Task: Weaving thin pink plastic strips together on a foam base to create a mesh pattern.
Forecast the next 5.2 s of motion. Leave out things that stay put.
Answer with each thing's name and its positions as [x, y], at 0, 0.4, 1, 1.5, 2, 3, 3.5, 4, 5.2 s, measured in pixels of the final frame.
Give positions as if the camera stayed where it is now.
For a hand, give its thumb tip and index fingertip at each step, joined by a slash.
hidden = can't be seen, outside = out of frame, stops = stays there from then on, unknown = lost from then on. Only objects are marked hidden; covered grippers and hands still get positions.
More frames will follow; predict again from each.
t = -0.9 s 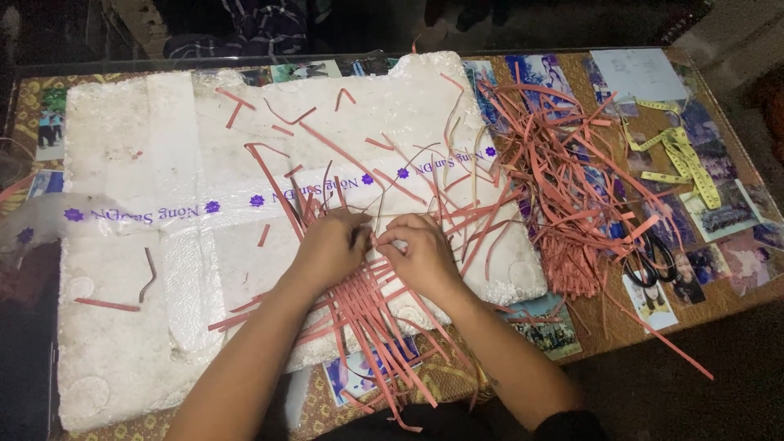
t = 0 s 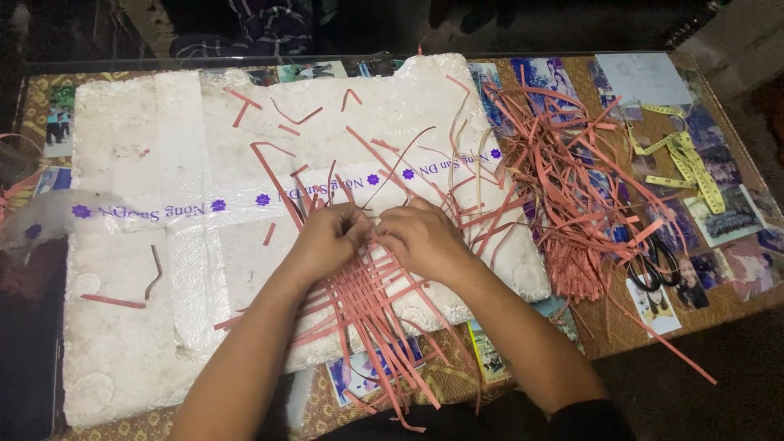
left hand: [365, 227]/[368, 232] [353, 212]/[354, 217] [336, 193]/[338, 201] [343, 196]/[347, 193] [342, 205]/[350, 178] [350, 277]/[316, 248] [349, 266]/[320, 246] [342, 267]/[323, 252] [346, 279]/[329, 256]
right hand: [381, 239]/[380, 237] [383, 241]/[381, 241] [384, 237]/[381, 235] [382, 243]/[379, 238] [376, 218]/[360, 202] [362, 244]/[366, 218] [360, 238]/[352, 235] [361, 243]/[356, 238] [411, 291]/[410, 276]

